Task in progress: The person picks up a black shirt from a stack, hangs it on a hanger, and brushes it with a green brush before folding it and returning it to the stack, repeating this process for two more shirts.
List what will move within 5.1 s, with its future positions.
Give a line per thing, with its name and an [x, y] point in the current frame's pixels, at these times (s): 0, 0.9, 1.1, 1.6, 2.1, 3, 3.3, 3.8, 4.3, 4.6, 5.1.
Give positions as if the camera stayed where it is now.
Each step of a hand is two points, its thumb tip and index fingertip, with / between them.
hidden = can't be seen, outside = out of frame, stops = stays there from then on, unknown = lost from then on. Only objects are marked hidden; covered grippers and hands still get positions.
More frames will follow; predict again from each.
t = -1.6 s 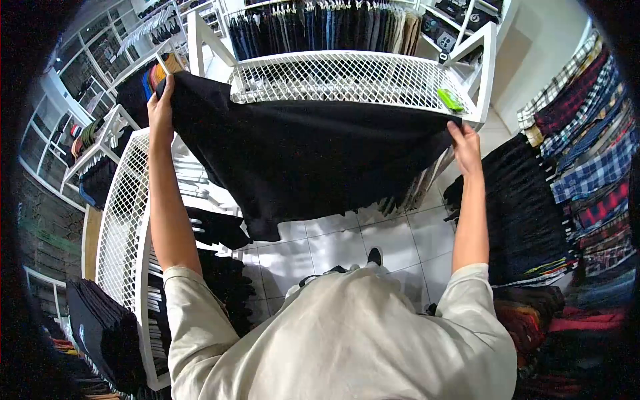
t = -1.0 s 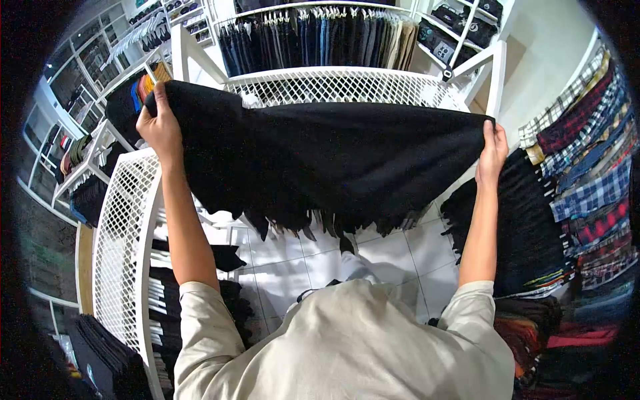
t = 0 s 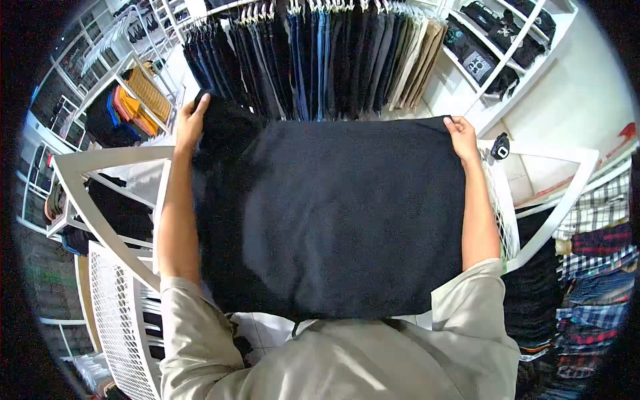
black T-shirt with red stripe logo: [330, 215] [320, 233] [316, 229] [314, 225] [301, 251] [287, 267] [310, 254] [327, 210] [340, 196] stops
green brush: [493, 255] [493, 255] [493, 255] [493, 255] [493, 255] [493, 255] [493, 255] [493, 255] [494, 245] [498, 236] [504, 232]
left hand: [208, 97]/[208, 109] [176, 181]/[173, 163] [186, 179]/[185, 156] [159, 158]/[163, 151] [171, 277]/[159, 269] [211, 375]/[214, 357] [182, 365]/[191, 356] [120, 219]/[132, 200] [371, 256]/[364, 242] [465, 261]/[463, 244] [471, 238]/[470, 225]
right hand: [444, 119]/[445, 122] [457, 158]/[459, 148] [454, 158]/[457, 154] [471, 137]/[468, 138] [374, 269]/[376, 257] [343, 314]/[333, 308] [435, 286]/[434, 273] [494, 220]/[496, 207] [491, 249]/[505, 231] [496, 246]/[508, 225] [502, 211]/[512, 194]

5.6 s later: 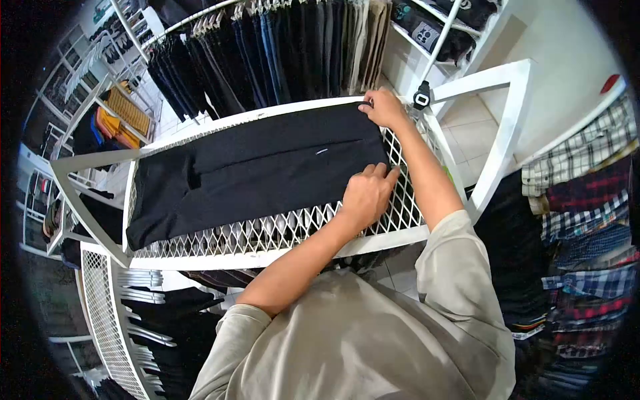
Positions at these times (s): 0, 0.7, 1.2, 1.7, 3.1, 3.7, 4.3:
black T-shirt with red stripe logo: [262, 170] [214, 162] [200, 185] [212, 197] [338, 123] [329, 176] [333, 171]
left hand: [386, 187]/[393, 172] [199, 171]/[193, 177] [120, 225]/[122, 229] [135, 240]/[129, 244] [211, 196]/[213, 183] [265, 256]/[258, 247] [266, 255]/[260, 247]
right hand: [360, 109]/[368, 103] [239, 75]/[233, 69] [124, 146]/[130, 140] [141, 170]/[145, 157] [432, 186]/[429, 163] [352, 257]/[349, 245] [307, 251]/[299, 222]

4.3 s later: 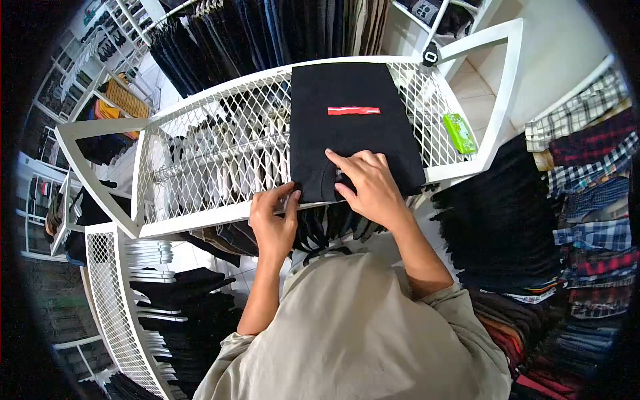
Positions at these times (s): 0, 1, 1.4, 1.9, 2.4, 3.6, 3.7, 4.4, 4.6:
black T-shirt with red stripe logo: [350, 125] [357, 129] [362, 135] [366, 165] [336, 166] [356, 201] [353, 201] [179, 368] outside
left hand: [294, 195]/[288, 187] [312, 207]/[318, 190] [317, 215]/[328, 200] [284, 131]/[274, 122] [245, 191]/[239, 177] [313, 235]/[305, 211] [316, 241]/[305, 216] outside/[173, 378] outside
right hand: [338, 187]/[331, 154] [380, 202]/[379, 207] [382, 200]/[377, 199] [388, 221]/[404, 195] [397, 188]/[402, 157] [414, 208]/[403, 193] [408, 207]/[399, 191] [191, 369]/[183, 351] outside/[154, 396]

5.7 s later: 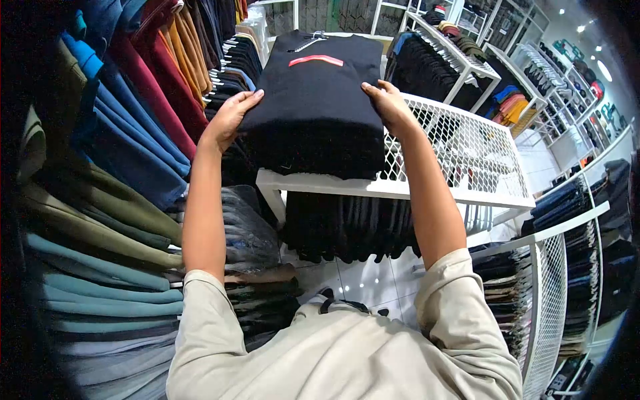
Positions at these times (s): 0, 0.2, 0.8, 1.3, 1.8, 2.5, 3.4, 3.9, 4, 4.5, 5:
green brush: outside outside outside outside outside outside outside outside outside [499, 381] [503, 365]
black T-shirt with pink print: hidden hidden [444, 223] [448, 217] [450, 221] [458, 277] [497, 392] [505, 393] [504, 389] [494, 372] [487, 361]
white hanger: hidden hidden hidden hidden hidden [470, 254] [509, 378] [515, 376] [513, 371] [497, 351] [483, 338]
left hand: [261, 93]/[266, 97] [264, 104]/[250, 93] [396, 250]/[391, 245] [437, 232]/[436, 224] [439, 230]/[438, 218] [451, 274]/[452, 260] [505, 384]/[507, 375] [514, 381]/[511, 375] [513, 376]/[510, 370] [493, 359]/[494, 352] [480, 346]/[480, 340]
right hand: [359, 81]/[373, 83] [358, 111]/[386, 97] [420, 253]/[423, 246] [446, 220]/[455, 216] [449, 212]/[454, 207] [461, 287]/[465, 287] outside outside outside [497, 380]/[505, 382] [499, 363]/[511, 366]

